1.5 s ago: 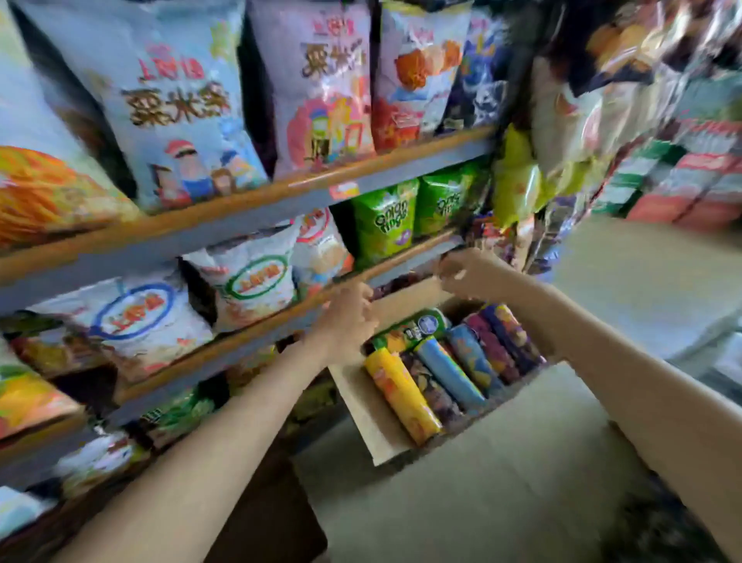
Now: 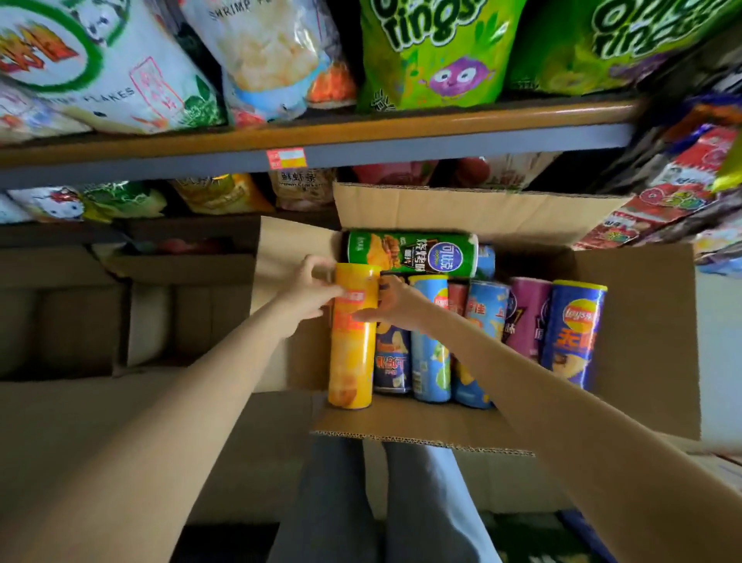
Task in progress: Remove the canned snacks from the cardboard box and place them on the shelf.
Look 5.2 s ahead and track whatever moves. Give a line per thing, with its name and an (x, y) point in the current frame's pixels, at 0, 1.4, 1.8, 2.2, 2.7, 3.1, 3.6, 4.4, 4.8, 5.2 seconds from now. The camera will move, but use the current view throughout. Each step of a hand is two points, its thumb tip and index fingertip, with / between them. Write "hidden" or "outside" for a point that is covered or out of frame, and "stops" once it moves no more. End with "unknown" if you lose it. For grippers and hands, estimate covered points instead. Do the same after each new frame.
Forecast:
yellow Lay's chip can: (354, 335) (260, 328) (240, 287) hidden hidden hidden hidden hidden hidden hidden
orange Oishi chip can: hidden (353, 340) (338, 277) hidden hidden hidden hidden hidden hidden hidden
left hand: (348, 293)/(334, 268) (260, 356)/(264, 321) (226, 329)/(252, 267) unknown
right hand: (352, 320)/(369, 289) (340, 290)/(366, 273) (322, 244)/(361, 197) unknown

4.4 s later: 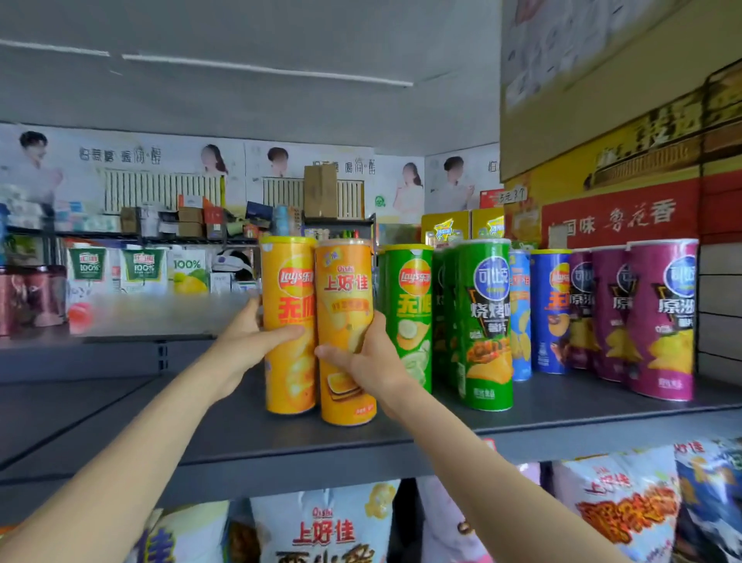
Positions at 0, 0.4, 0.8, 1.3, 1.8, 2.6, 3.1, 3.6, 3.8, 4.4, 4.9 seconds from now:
orange Oishi chip can: (345, 332) (346, 320) stops
green Copico chip can: outside outside outside outside outside outside outside outside outside (345, 334) (532, 325)
left hand: (305, 325)/(288, 294) (306, 319)/(289, 302) (309, 339)/(286, 313) (301, 322)/(292, 295) outside outside outside outside unknown
right hand: (314, 348)/(356, 311) (323, 333)/(364, 307) (322, 340)/(363, 306) (381, 340)/(361, 309) outside outside outside outside/(514, 507) (579, 504)/(483, 458) (360, 463)/(393, 332) (505, 391)/(532, 346)

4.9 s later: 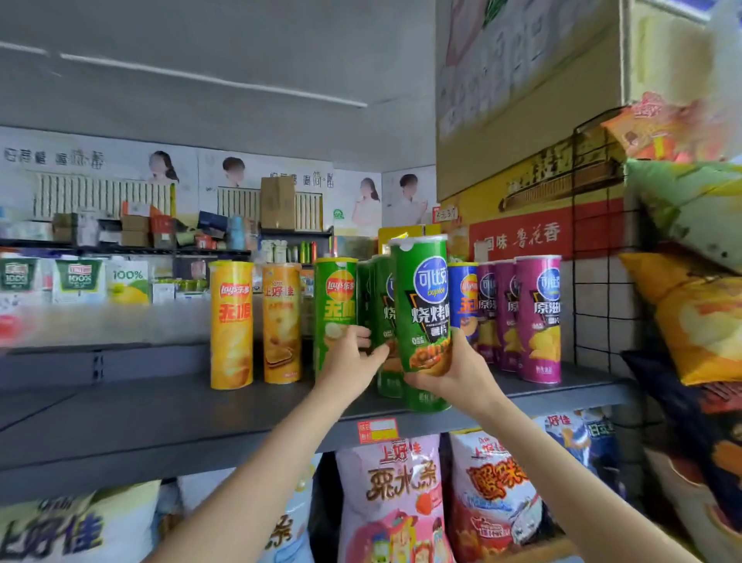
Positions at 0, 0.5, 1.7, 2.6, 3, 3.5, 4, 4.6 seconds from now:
light blue Lay's lime chip can: outside outside outside outside outside outside outside (154, 522)
left hand: (390, 344)/(373, 330) (392, 356)/(374, 338) outside outside outside outside outside (204, 480)/(204, 492)
right hand: (404, 377)/(428, 340) (404, 378)/(426, 346) outside outside outside outside outside (257, 358)/(304, 395)

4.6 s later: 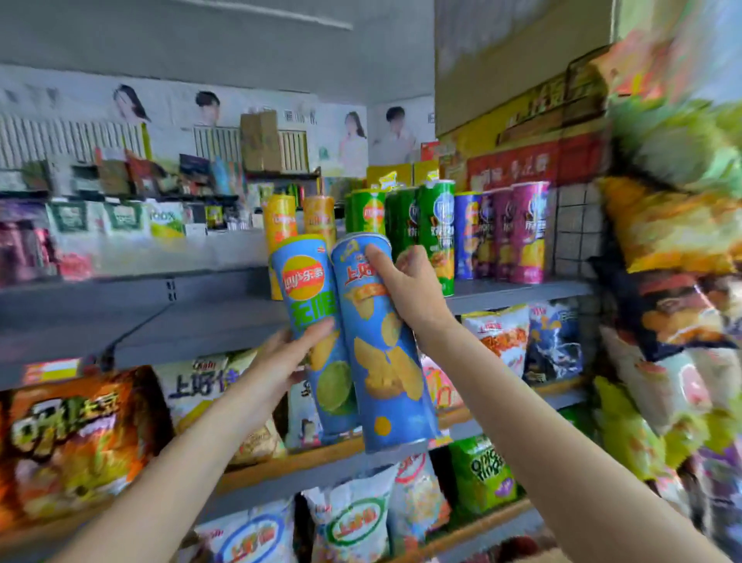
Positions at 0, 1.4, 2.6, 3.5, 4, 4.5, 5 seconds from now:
light blue Lay's lime chip can: (319, 337) (524, 229) (510, 214) (491, 214) (320, 221) (228, 250) (226, 249)
light blue Oishi chip can: (383, 342) (595, 245) (486, 237) (466, 235) stops
left hand: (329, 326)/(331, 331) (520, 232)/(485, 229) (508, 256)/(459, 231) (495, 259)/(458, 230) (336, 267)/(309, 245) (250, 283)/(220, 269) (278, 282)/(268, 262)
right hand: (364, 246)/(392, 269) (572, 194)/(602, 198) (463, 211)/(485, 198) (494, 206)/(494, 204) (334, 261)/(327, 247) (255, 292)/(243, 287) (329, 268)/(317, 265)

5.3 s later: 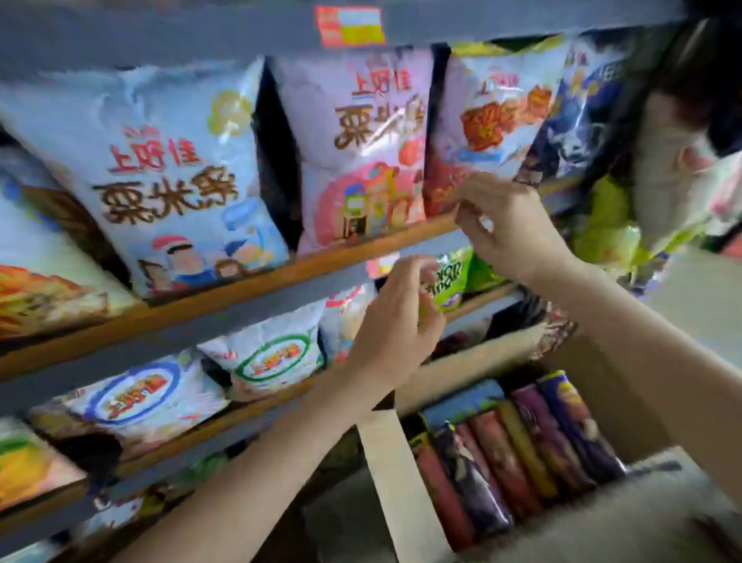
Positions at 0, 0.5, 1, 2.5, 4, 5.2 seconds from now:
navy Oishi chip can: (471, 479) (471, 479) (477, 475) (637, 225) outside outside
left hand: (433, 301)/(439, 270) (454, 443)/(446, 434) (448, 472)/(435, 457) (709, 128)/(598, 116) outside outside
right hand: (462, 209)/(442, 216) (496, 438)/(483, 417) (455, 444)/(461, 421) (590, 294)/(567, 259) outside outside

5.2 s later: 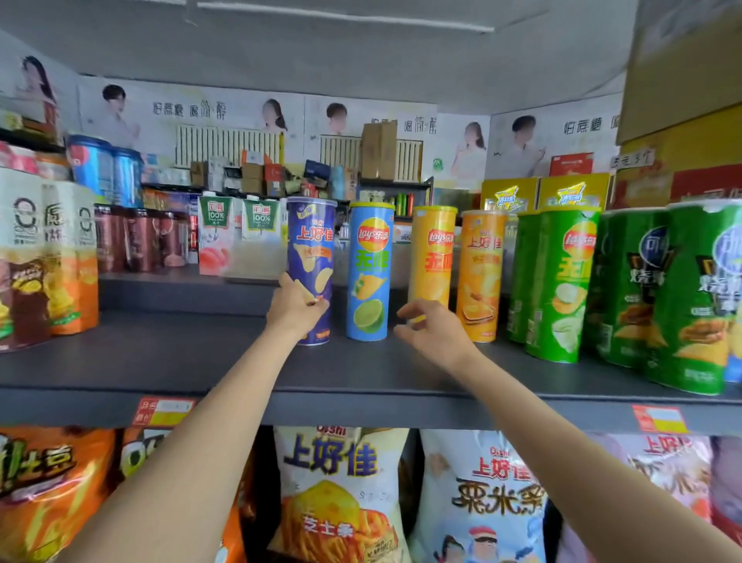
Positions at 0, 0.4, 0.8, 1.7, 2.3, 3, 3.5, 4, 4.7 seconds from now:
left hand: (327, 299)/(296, 285) (330, 273)/(289, 251) outside/(715, 530) outside outside outside outside outside outside
right hand: (397, 326)/(398, 312) (406, 313)/(404, 301) outside/(714, 476) outside outside outside outside outside outside

